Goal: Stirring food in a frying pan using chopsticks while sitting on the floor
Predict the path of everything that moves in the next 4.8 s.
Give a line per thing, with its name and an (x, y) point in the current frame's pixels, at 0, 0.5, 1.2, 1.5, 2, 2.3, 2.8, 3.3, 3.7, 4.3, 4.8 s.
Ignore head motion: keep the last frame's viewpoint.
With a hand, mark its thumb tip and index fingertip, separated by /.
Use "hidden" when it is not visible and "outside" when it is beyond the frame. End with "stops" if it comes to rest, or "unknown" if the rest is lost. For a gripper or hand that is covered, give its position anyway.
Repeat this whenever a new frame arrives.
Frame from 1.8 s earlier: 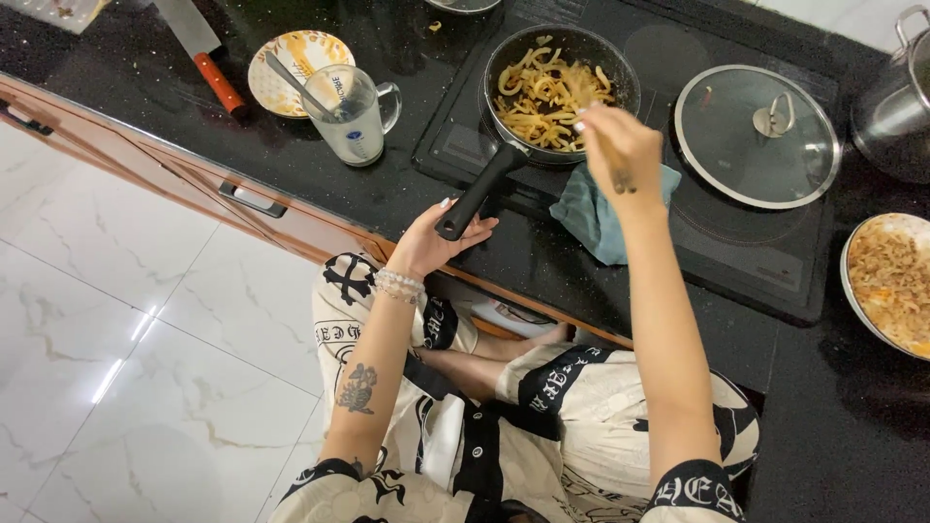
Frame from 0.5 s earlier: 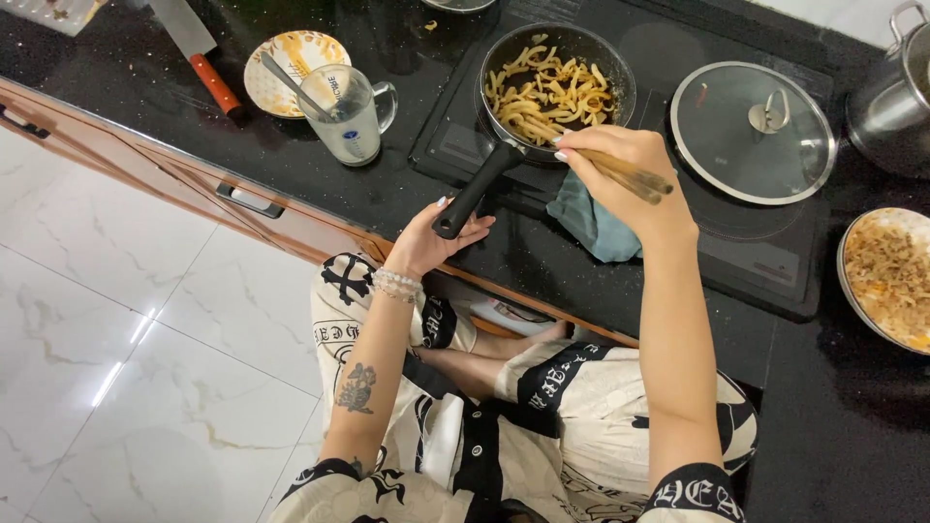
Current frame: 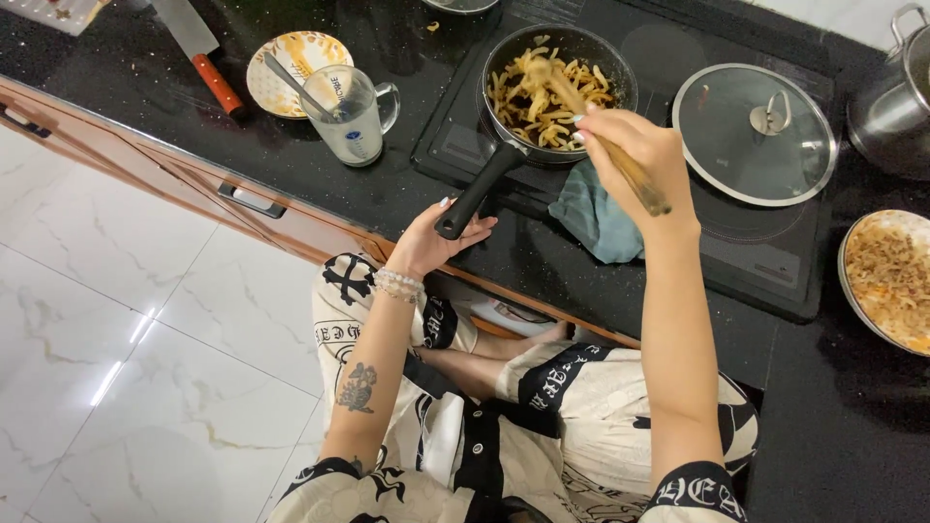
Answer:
pair of wooden chopsticks: (602, 138) (587, 148) (614, 137) (625, 135) (641, 132) (639, 135) (597, 151) (583, 152) (590, 153) (598, 142) (608, 128)
right hand: (582, 128)/(575, 130) (574, 141)/(564, 140) (594, 125)/(588, 124) (599, 121)/(594, 121) (615, 111)/(616, 114) (610, 113)/(612, 120) (573, 137)/(565, 139) (566, 140)/(556, 142) (570, 137)/(561, 142) (580, 125)/(571, 127) (596, 116)/(589, 116)

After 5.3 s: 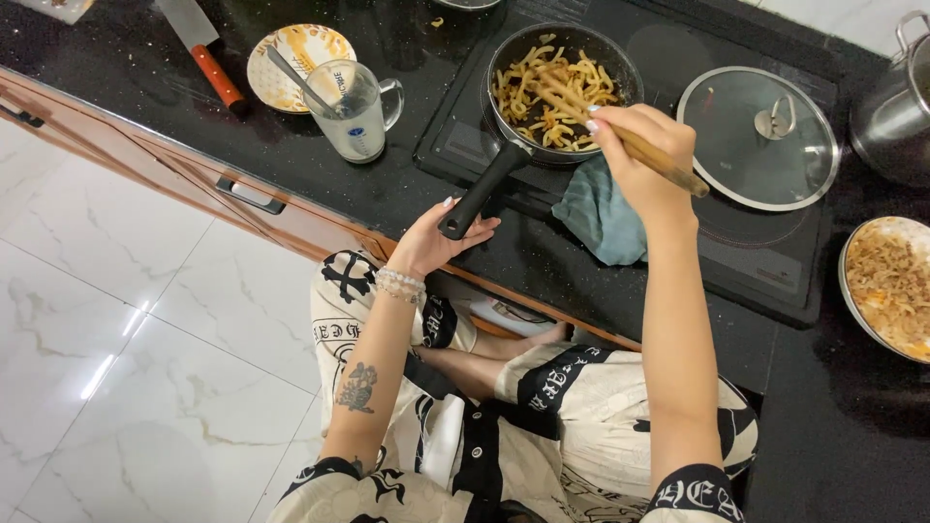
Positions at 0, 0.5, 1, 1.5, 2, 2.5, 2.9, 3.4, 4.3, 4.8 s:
pair of wooden chopsticks: (618, 131) (634, 116) (605, 132) (614, 125) (646, 117) (619, 146) (616, 183) (588, 167) (618, 172) (608, 174)
left hand: (450, 201)/(472, 208) (449, 199)/(472, 209) (446, 195)/(468, 213) (447, 200)/(469, 212) (448, 202)/(471, 209) (445, 193)/(466, 210) (443, 193)/(462, 209) (438, 190)/(460, 211) stops
right hand: (596, 123)/(595, 111) (623, 110)/(622, 102) (586, 121)/(581, 123) (600, 116)/(595, 114) (631, 108)/(632, 97) (599, 131)/(594, 125) (604, 179)/(594, 174) (578, 175)/(572, 165) (609, 163)/(600, 158) (598, 169)/(591, 164)

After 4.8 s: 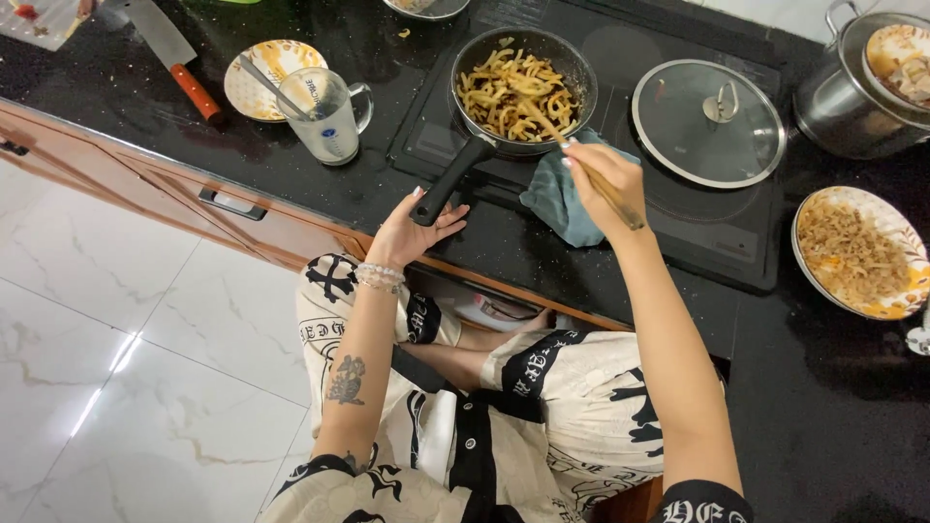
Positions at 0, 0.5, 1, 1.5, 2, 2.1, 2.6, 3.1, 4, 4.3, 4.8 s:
pair of wooden chopsticks: (578, 160) (580, 154) (573, 165) (586, 155) (571, 162) (578, 153) (574, 166) (565, 158) (579, 154) (579, 158) (602, 157)
right hand: (569, 155)/(562, 151) (572, 157)/(565, 152) (560, 160)/(553, 154) (578, 156)/(572, 151) (561, 161)/(555, 155) (571, 155)/(565, 148) (562, 165)/(556, 159) (554, 154)/(547, 148) (569, 148)/(565, 142) (572, 152)/(566, 148) (594, 153)/(589, 149)

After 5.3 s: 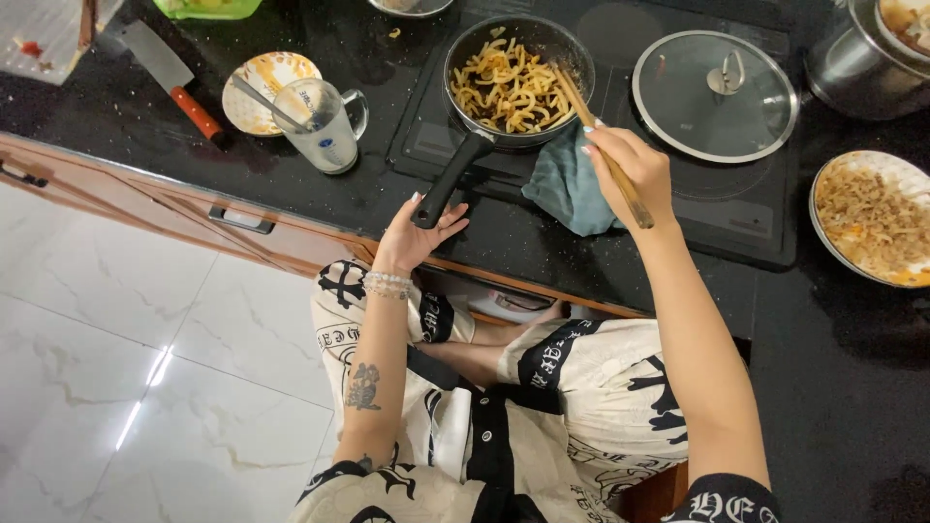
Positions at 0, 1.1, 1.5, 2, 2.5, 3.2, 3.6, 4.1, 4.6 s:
pair of wooden chopsticks: (602, 144) (592, 147) (611, 150) (584, 158) (611, 145) (608, 155) (639, 138) (630, 140) (598, 145)
left hand: (415, 191)/(437, 207) (413, 191)/(438, 210) (416, 188)/(437, 205) (418, 189)/(441, 207) (421, 192)/(445, 190) (425, 191)/(451, 198) (425, 194)/(445, 191) (427, 193)/(454, 194) (423, 191)/(447, 203)
right hand: (590, 144)/(586, 135) (586, 151)/(578, 145) (596, 144)/(591, 139) (574, 152)/(569, 149) (601, 145)/(602, 131) (596, 151)/(593, 138) (632, 132)/(630, 117) (626, 138)/(625, 125) (589, 141)/(587, 134)

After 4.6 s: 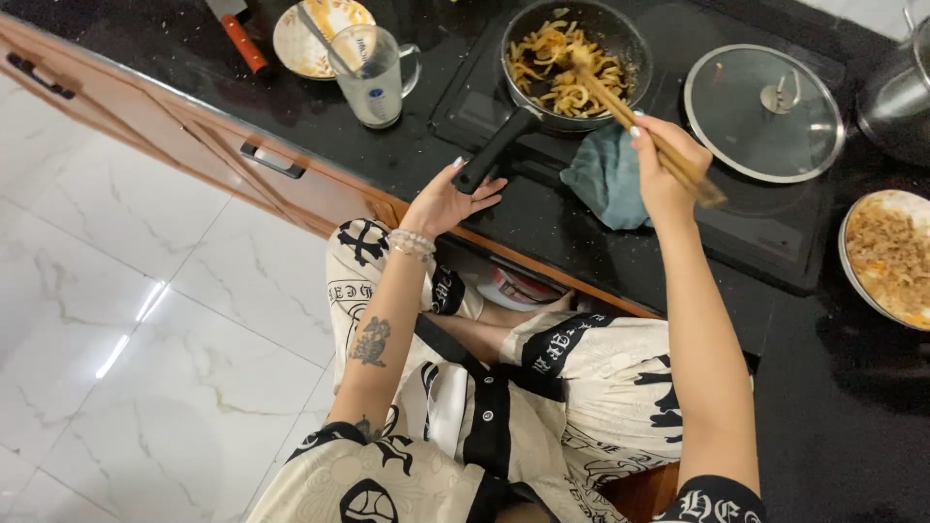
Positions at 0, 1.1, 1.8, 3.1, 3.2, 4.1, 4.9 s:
pair of wooden chopsticks: (647, 132) (665, 135) (613, 145) (622, 135) (636, 136) (621, 142) (620, 140)
right hand: (638, 127)/(638, 119) (650, 129)/(654, 115) (605, 144)/(601, 137) (614, 134)/(610, 126) (627, 127)/(623, 119) (619, 135)/(611, 127) (611, 136)/(607, 130)

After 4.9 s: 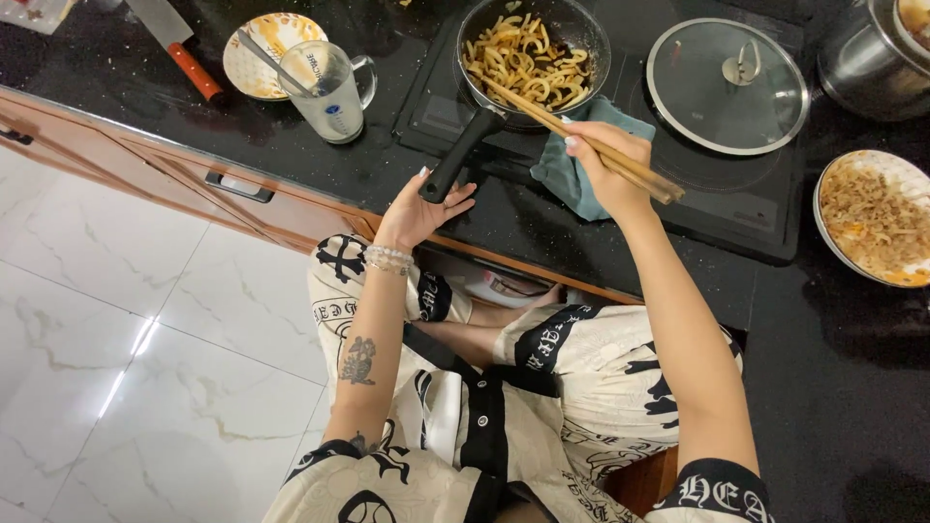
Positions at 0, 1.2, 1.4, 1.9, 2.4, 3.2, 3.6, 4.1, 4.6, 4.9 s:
pair of wooden chopsticks: (578, 137) (604, 124) (581, 136) (616, 112) (589, 125) (584, 118) (607, 111) (576, 120) (582, 117) (605, 116)
right hand: (570, 133)/(565, 127) (598, 117)/(592, 111) (573, 131)/(569, 126) (610, 108)/(608, 98) (585, 120)/(582, 114) (577, 109)/(571, 102) (602, 113)/(605, 100) (573, 117)/(567, 111) (582, 113)/(576, 105) (600, 111)/(596, 103)

